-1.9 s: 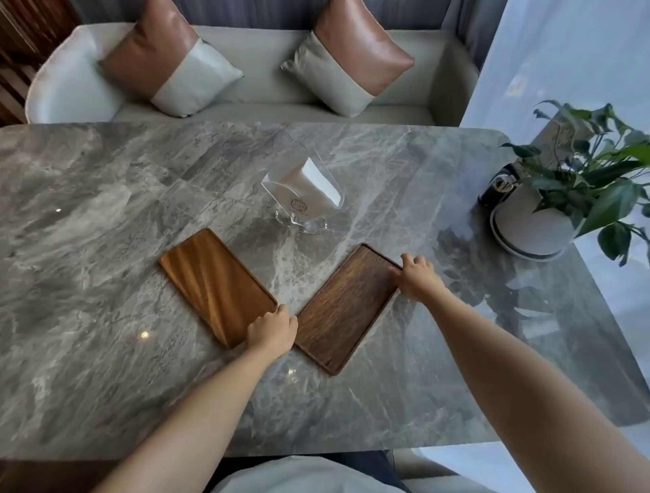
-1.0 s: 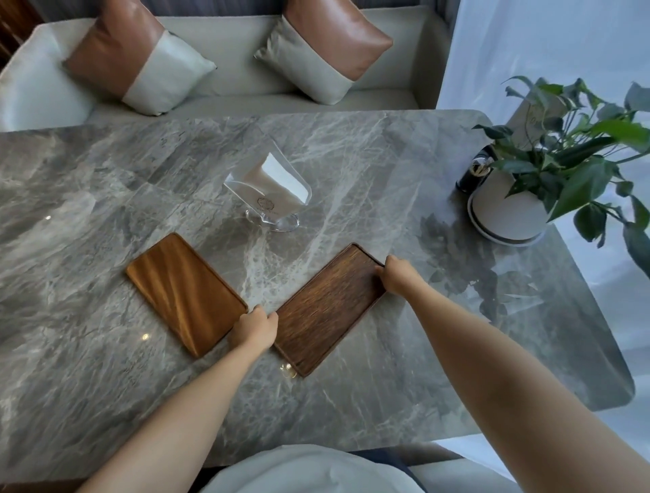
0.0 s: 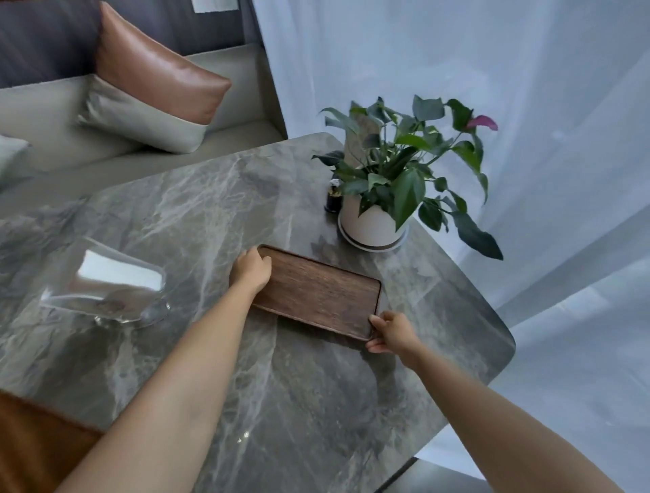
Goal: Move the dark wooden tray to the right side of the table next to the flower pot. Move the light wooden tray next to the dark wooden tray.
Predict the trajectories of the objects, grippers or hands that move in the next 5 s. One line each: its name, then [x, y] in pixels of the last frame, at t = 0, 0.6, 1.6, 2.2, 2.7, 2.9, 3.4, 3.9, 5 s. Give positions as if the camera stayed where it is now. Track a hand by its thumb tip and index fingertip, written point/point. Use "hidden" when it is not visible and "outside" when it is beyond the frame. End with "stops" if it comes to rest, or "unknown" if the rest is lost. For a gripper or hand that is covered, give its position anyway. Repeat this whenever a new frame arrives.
dark wooden tray: [316, 292] [337, 269] [338, 263] [328, 259] stops
light wooden tray: [36, 447] [36, 447] [36, 447] [36, 447] [36, 447] [36, 447] [14, 476] [20, 477] [164, 265]
left hand: [264, 255]/[252, 246] [299, 226]/[295, 220] [318, 227]/[304, 205] [223, 203]/[206, 162] outside outside outside outside [67, 203]/[51, 210]
right hand: [373, 318]/[375, 328] [369, 306]/[370, 308] [370, 287]/[371, 311] [261, 231]/[289, 190] outside/[19, 265] outside [84, 438]/[120, 430] [110, 442]/[119, 448] [249, 265]/[260, 279]

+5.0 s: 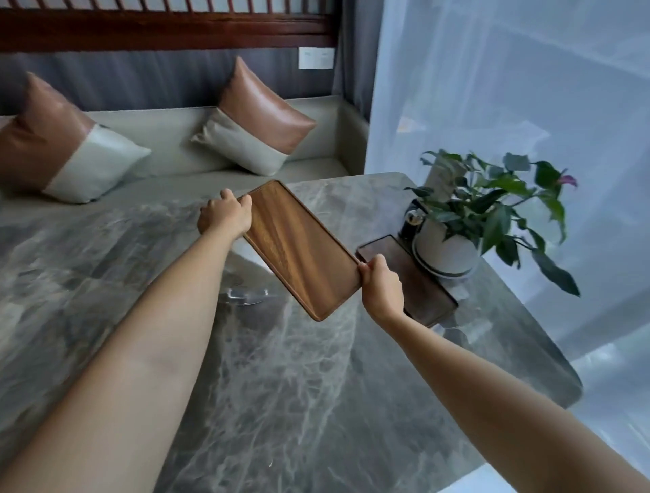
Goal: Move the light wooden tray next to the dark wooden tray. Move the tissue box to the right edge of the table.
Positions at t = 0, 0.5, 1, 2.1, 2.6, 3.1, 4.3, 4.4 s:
light wooden tray: [301, 249] [365, 289] [366, 300] [360, 291] stops
left hand: [241, 194]/[222, 198] [324, 244]/[306, 242] [329, 260]/[311, 259] [337, 260]/[320, 251] [334, 226]/[326, 200] [234, 215]/[217, 181] [221, 278]/[215, 244] [228, 273]/[222, 239]
right hand: [364, 260]/[370, 274] [416, 306]/[420, 318] [414, 315]/[422, 324] [404, 309]/[410, 316] [387, 256]/[406, 251] [276, 234]/[303, 193] [252, 279]/[273, 255] [259, 274]/[280, 254]

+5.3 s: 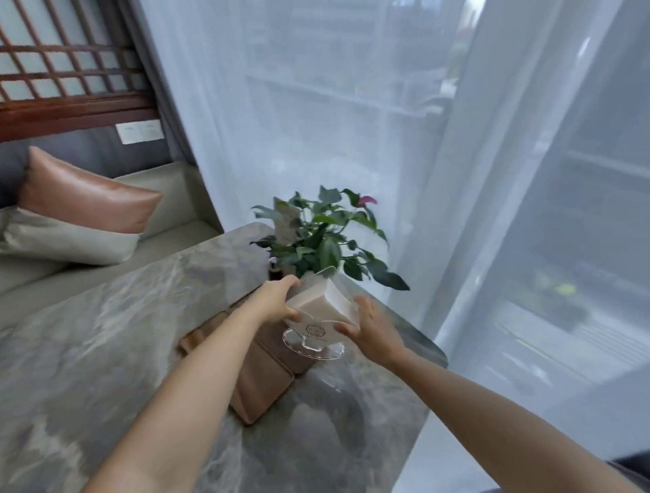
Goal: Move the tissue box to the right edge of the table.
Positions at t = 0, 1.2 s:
clear acrylic tissue holder with tissues: [320, 313] [421, 321]
left hand: [302, 320]/[297, 285] [407, 319]/[403, 289]
right hand: [333, 320]/[351, 301] [434, 335]/[453, 323]

